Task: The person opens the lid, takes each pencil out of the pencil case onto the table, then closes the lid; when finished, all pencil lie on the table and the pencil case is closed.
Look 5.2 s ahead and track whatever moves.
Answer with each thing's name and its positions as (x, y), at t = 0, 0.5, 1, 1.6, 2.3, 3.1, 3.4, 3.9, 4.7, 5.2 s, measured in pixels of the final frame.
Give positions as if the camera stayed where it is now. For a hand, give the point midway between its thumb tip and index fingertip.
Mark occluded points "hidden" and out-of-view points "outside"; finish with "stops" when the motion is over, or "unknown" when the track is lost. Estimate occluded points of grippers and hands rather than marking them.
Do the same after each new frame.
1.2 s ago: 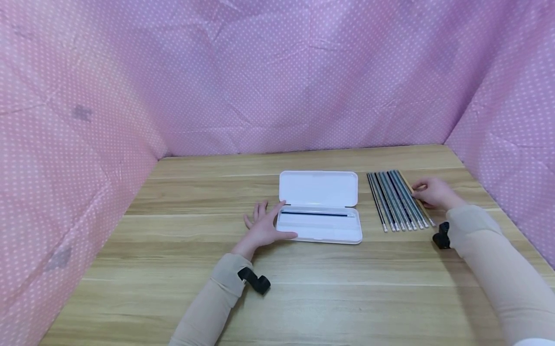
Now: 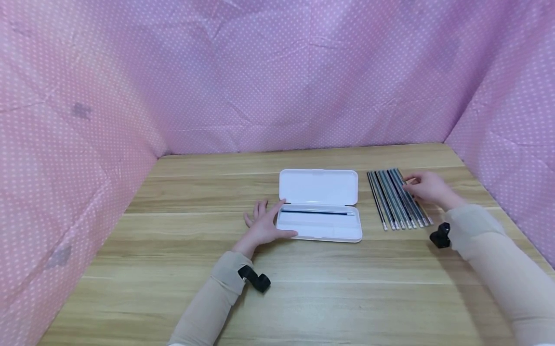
dark blue pencil: (317, 212) (317, 212) (317, 212) (317, 212) (317, 212) (317, 221) (317, 221) (318, 220) (319, 214) (330, 207)
right hand: (404, 185) (378, 179) (346, 192) (322, 218) (321, 222) (319, 225) (321, 226) (324, 227) (322, 220) (334, 214)

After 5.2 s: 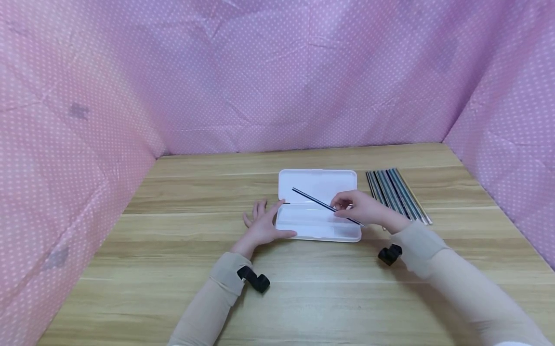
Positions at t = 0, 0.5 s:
dark blue pencil: (329, 207) (355, 207)
right hand: (333, 214) (355, 213)

